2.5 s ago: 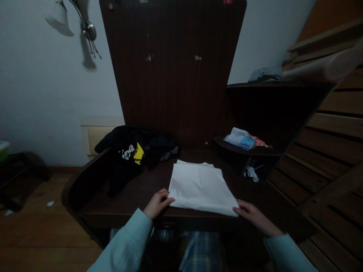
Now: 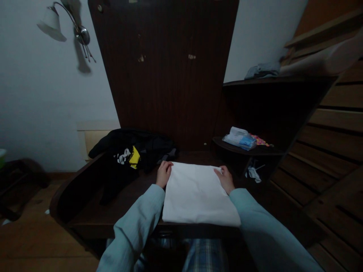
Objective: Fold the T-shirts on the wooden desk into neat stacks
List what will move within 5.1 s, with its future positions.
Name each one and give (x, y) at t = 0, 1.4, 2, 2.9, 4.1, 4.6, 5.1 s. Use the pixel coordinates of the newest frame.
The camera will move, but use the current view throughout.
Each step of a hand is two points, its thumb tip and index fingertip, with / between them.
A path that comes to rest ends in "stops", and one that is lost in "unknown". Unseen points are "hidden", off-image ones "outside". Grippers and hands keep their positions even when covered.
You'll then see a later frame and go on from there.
white T-shirt: (198, 193) (199, 196) (181, 204) (187, 207) (192, 186) stops
left hand: (169, 167)/(173, 166) (179, 232)/(184, 205) (151, 181)/(152, 173) (166, 202)/(164, 187) (166, 200)/(171, 195) (169, 200)/(173, 198) (170, 197)/(174, 198)
right hand: (215, 169)/(218, 169) (213, 226)/(204, 209) (191, 210)/(184, 201) (219, 206)/(215, 207) (219, 186)/(217, 188) (217, 197)/(213, 193) (212, 192)/(209, 192)

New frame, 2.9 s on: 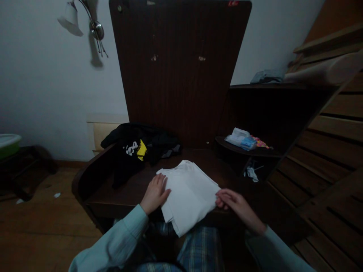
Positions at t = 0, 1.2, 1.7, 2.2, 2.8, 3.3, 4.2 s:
white T-shirt: (188, 196) (194, 180) stops
left hand: (170, 191)/(168, 178) (170, 190)/(174, 186) (172, 190)/(176, 188) (173, 187)/(176, 188) (172, 187)/(177, 188) (169, 187)/(171, 180) (167, 183)/(167, 183)
right hand: (217, 196)/(214, 197) (218, 181)/(216, 183) (215, 191)/(212, 187) (212, 186)/(208, 186) (216, 185)/(210, 186) (220, 189)/(215, 186) (222, 183)/(227, 184)

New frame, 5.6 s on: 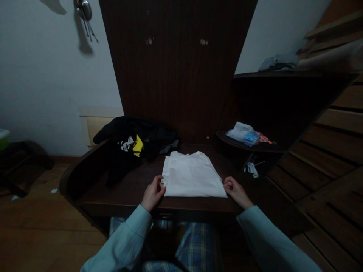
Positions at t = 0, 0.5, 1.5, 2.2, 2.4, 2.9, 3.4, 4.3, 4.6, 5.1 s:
left hand: (164, 189)/(164, 180) (163, 184)/(161, 181) (165, 186)/(170, 187) (164, 186)/(171, 184) (166, 187)/(173, 185) (165, 189)/(173, 185) (168, 190)/(175, 185) (167, 188)/(173, 191) (171, 190)/(170, 192) (170, 187)/(166, 192)
right hand: (223, 187)/(225, 185) (220, 183)/(220, 181) (218, 183)/(214, 185) (219, 182)/(214, 183) (218, 182)/(214, 183) (217, 183)/(212, 186) (214, 187)/(211, 186) (222, 180)/(216, 187) (220, 184)/(217, 187) (221, 183)/(224, 188)

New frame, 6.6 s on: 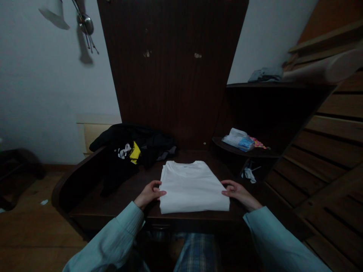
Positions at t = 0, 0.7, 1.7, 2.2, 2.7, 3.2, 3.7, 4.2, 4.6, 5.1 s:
white T-shirt: (192, 187) (192, 187) (192, 187) (191, 187) (191, 188) (191, 188) (191, 186) (191, 187) (191, 188) (205, 165)
left hand: (168, 193)/(163, 185) (169, 170)/(168, 166) unknown
right hand: (221, 194)/(219, 185) (208, 173)/(208, 169) (211, 171)/(211, 169) (213, 180)/(213, 173) (221, 191)/(218, 183) (226, 195)/(220, 187) (224, 201)/(220, 188) (225, 198)/(224, 187) (195, 208)/(194, 194) (212, 180)/(210, 173)

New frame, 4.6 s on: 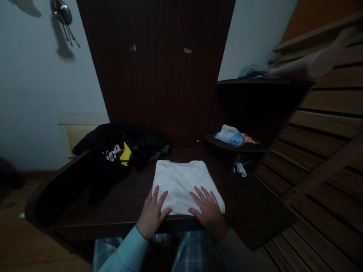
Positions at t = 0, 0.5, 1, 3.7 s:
white T-shirt: (185, 187) (199, 162) (200, 161) (202, 162)
black T-shirt with yellow and white print: (113, 163) (113, 163) (113, 163) (159, 182)
left hand: (170, 207)/(168, 191) (190, 178)/(185, 168) (146, 162)/(144, 155) (146, 161)/(154, 163)
right hand: (190, 206)/(188, 192) (206, 176)/(204, 170) (191, 169)/(187, 164) (167, 171)/(170, 176)

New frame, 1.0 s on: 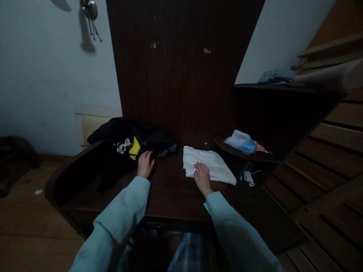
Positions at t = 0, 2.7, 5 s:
black T-shirt with yellow and white print: (123, 154) (165, 181) (166, 196)
left hand: (154, 159)/(152, 152) (153, 159)/(160, 162) (162, 164)/(167, 168)
right hand: (197, 172)/(193, 166) (173, 171)/(175, 177) (175, 168)/(177, 159)

